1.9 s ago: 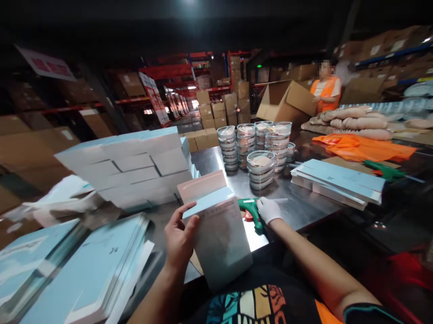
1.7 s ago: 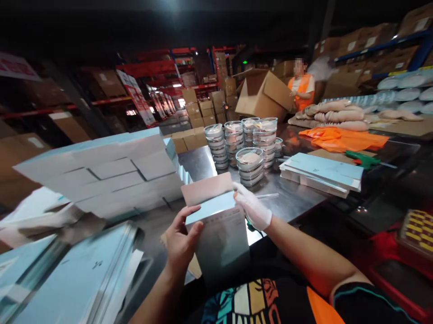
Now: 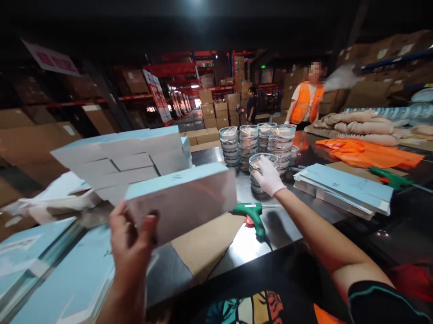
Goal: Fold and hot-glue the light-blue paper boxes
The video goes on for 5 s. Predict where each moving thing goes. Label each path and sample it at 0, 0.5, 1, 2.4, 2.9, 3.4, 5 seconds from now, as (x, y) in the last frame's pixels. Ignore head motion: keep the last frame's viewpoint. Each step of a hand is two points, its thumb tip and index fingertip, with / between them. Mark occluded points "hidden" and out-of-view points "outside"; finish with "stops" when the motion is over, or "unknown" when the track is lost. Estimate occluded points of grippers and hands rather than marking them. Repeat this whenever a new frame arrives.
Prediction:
light-blue paper box: (181, 203) (204, 201) (216, 208) hidden (222, 235) (220, 244) (216, 238)
green hot glue gun: (251, 215) (251, 215) (251, 215) (251, 215) (251, 215) (251, 215) (234, 234)
round clear lidded container: (262, 164) (271, 164) (282, 156) (241, 211) (222, 224) hidden hidden
round clear lidded container: (258, 180) (265, 177) (277, 171) (280, 184) stops
round clear lidded container: (260, 192) (262, 188) (273, 183) hidden (278, 201) stops
left hand: (161, 214)/(142, 196) (195, 226)/(184, 213) (207, 235)/(200, 219) unknown
right hand: (251, 175)/(252, 165) (270, 163)/(268, 162) (283, 157)/(281, 157) (267, 187)/(257, 195) (249, 241)/(248, 205) (235, 225)/(236, 204) (232, 241)/(237, 245)

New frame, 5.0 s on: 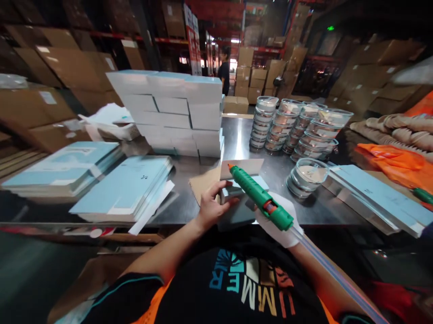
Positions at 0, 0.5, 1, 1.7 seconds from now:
left hand: (237, 198)/(231, 185) (229, 192)/(223, 182) (225, 185)/(222, 176) (232, 198)/(235, 193)

